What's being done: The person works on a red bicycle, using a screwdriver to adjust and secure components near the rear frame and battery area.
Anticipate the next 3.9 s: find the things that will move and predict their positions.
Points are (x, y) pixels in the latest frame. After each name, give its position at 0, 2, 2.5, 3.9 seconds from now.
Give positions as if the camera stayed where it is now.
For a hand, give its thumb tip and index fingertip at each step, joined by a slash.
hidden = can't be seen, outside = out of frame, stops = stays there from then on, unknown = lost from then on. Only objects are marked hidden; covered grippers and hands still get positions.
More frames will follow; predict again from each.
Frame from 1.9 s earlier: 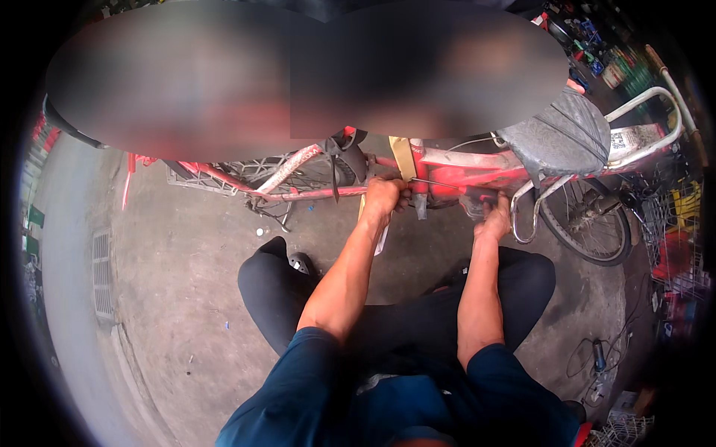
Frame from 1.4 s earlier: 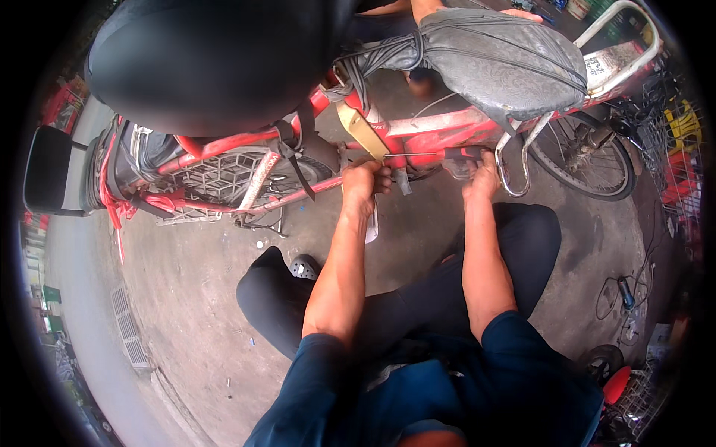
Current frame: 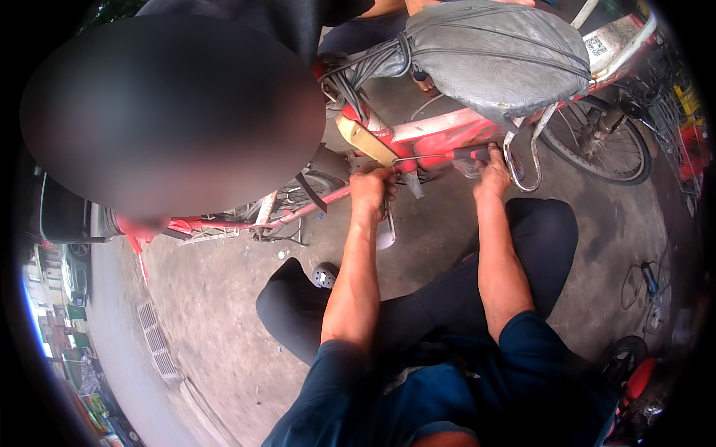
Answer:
red and black screwdriver: (452, 154) (473, 175) (426, 247) (425, 270)
left hand: (389, 167)/(392, 169) (391, 156)/(390, 151) (357, 221)/(350, 219) (372, 195)/(375, 194)
right hand: (492, 142)/(501, 145) (522, 155)/(514, 154) (441, 210)/(442, 213) (385, 191)/(381, 188)

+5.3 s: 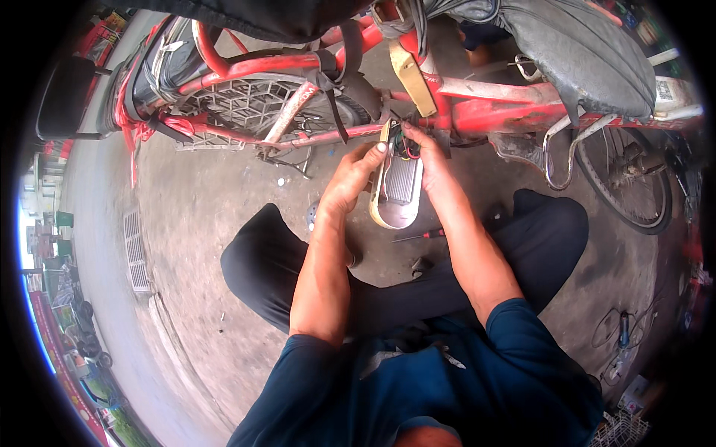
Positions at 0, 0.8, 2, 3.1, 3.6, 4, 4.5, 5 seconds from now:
yellow plastic controller casing: (397, 179) (376, 115) (376, 96) (392, 69) (396, 76) (395, 80) stops
left hand: (385, 145)/(386, 149) (404, 129)/(351, 113) (394, 106)/(360, 98) (411, 86)/(396, 80) (408, 98)/(394, 76) (418, 101)/(393, 70) (420, 101)/(391, 68) (414, 105)/(392, 76)
right hand: (405, 127)/(399, 125) (413, 92)/(392, 92) (420, 107)/(393, 106) (410, 83)/(412, 44) (409, 80)/(406, 57) (410, 80)/(408, 57) (410, 81)/(405, 59) (405, 80)/(405, 63)

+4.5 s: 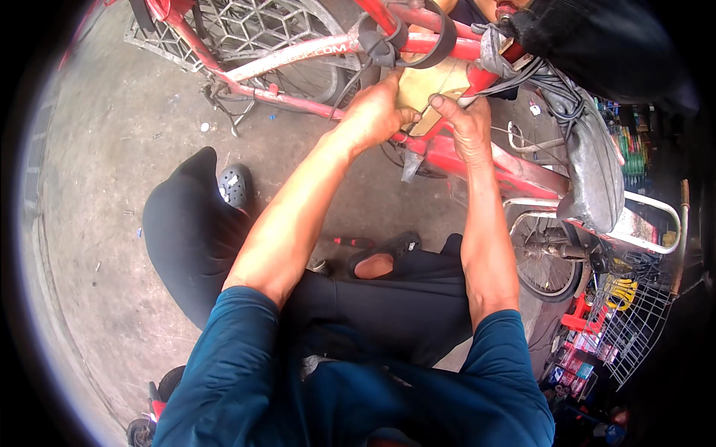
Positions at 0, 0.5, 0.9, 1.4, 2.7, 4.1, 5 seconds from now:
yellow plastic controller casing: (418, 87) (417, 90) (411, 90) (408, 98) (374, 73) (425, 87) (420, 93)
left hand: (418, 118)/(406, 71) (408, 117)/(400, 78) (401, 124)/(392, 90) (407, 125)/(409, 104) (398, 110)/(390, 99) (411, 123)/(399, 105) (396, 116)/(396, 93)
right hand: (436, 100)/(437, 75) (433, 97)/(435, 79) (428, 100)/(431, 80) (434, 94)/(439, 55) (425, 137)/(428, 133) (434, 132)/(424, 127) (449, 80)/(455, 63)

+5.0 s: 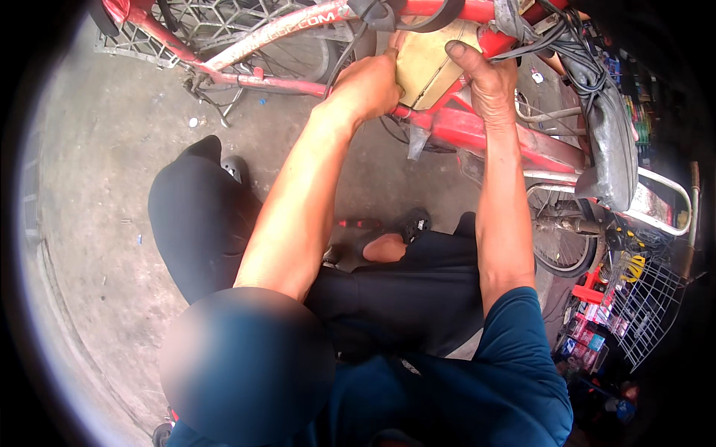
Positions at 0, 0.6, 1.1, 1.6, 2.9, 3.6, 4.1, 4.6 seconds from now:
yellow plastic controller casing: (420, 63) (413, 60) (409, 52) (407, 71) (400, 81) (410, 60) stops
left hand: (394, 89)/(392, 64) (419, 87)/(409, 50) (396, 84)/(393, 60) (413, 102)/(400, 61) (401, 109)/(412, 88) (407, 98)/(411, 66) (406, 102)/(405, 69) (403, 103)/(414, 65)
right hand: (453, 46)/(456, 28) (449, 44)/(449, 37) (441, 42)/(439, 25) (438, 58)/(440, 35) (441, 60)/(446, 42) (447, 49)/(448, 30) (447, 55)/(446, 36) (444, 61)/(443, 37)

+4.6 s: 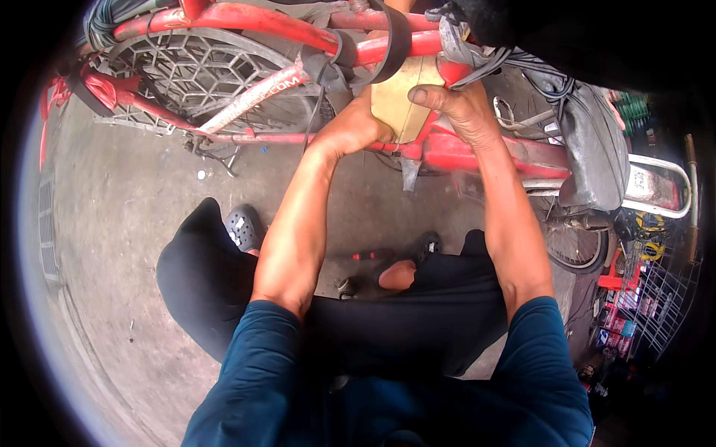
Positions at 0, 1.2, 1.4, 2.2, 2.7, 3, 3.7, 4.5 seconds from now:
red and black screwdriver: (357, 256) (357, 256) (354, 258) (473, 226) (520, 167) (509, 162) stops
yellow plastic controller casing: (393, 98) (374, 77) (371, 86) (381, 82) stops
left hand: (391, 139)/(397, 98) (426, 113)/(370, 86) (421, 124)/(368, 95) (428, 120)/(372, 94) (423, 122)/(368, 97) (422, 121)/(368, 96) unknown
right hand: (414, 98)/(412, 70) (407, 231)/(404, 216) (374, 266)/(371, 247) (497, 247)/(499, 222) (538, 199)/(534, 190) (527, 197)/(525, 183) (527, 195)/(525, 173) (528, 195)/(528, 173)

